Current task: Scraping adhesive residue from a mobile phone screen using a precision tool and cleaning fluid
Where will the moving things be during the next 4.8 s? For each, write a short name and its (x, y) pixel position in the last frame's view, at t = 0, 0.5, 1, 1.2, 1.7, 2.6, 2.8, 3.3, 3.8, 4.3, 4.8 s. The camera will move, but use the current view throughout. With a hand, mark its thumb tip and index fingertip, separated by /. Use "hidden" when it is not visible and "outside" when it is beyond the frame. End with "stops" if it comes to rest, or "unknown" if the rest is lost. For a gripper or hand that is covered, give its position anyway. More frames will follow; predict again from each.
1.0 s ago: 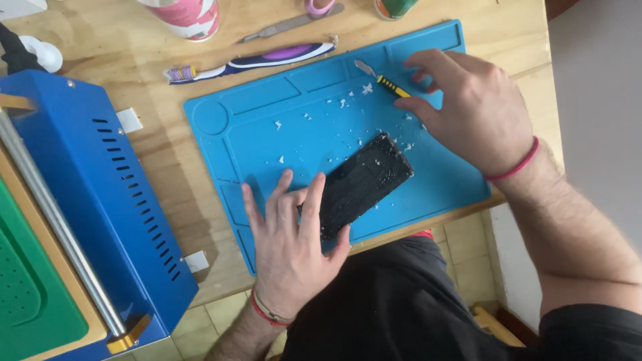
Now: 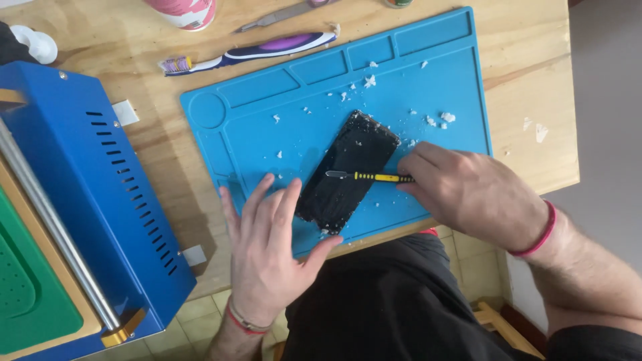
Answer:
black phone screen: (348, 172) (357, 152) (360, 145) stops
yellow and black metal spudger: (406, 179) (430, 74) (398, 123) (407, 113) (417, 109) (391, 155) (426, 110) (403, 132) (377, 166) (388, 153) (412, 125)
left hand: (342, 235)/(296, 182) (346, 208)/(335, 192) (352, 224)/(360, 201) (353, 223)/(361, 201) (355, 221)/(361, 201) (354, 225)/(360, 201) (355, 219)/(362, 201) (355, 222)/(360, 202) (353, 227)/(359, 202) (353, 225)/(359, 202) (349, 217)/(360, 201)
right hand: (402, 187)/(409, 177) (393, 112)/(400, 90) (358, 147)/(357, 153) (362, 136)/(364, 127) (368, 130)/(374, 118) (351, 174)/(352, 161) (376, 123)/(381, 121) (357, 155)/(360, 144) (342, 185)/(341, 177) (347, 173)/(347, 164) (362, 145)/(366, 133)

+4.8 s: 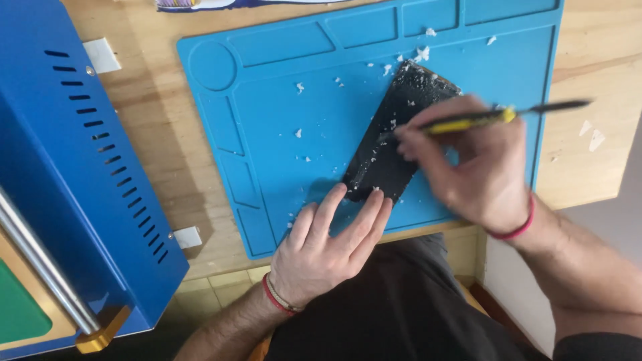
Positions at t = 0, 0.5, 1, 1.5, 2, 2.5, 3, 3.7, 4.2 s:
yellow and black metal spudger: (471, 120) (470, 110) (459, 126) (429, 157) (411, 171) (418, 155) (443, 130) (422, 141) (408, 170)
right hand: (402, 136)/(411, 122) (406, 123)/(414, 120) (396, 141)/(403, 129) (381, 178)/(381, 167) (368, 187)/(369, 180) (369, 175)/(375, 165) (388, 144)/(393, 135) (376, 167)/(377, 158) (367, 188)/(367, 180)

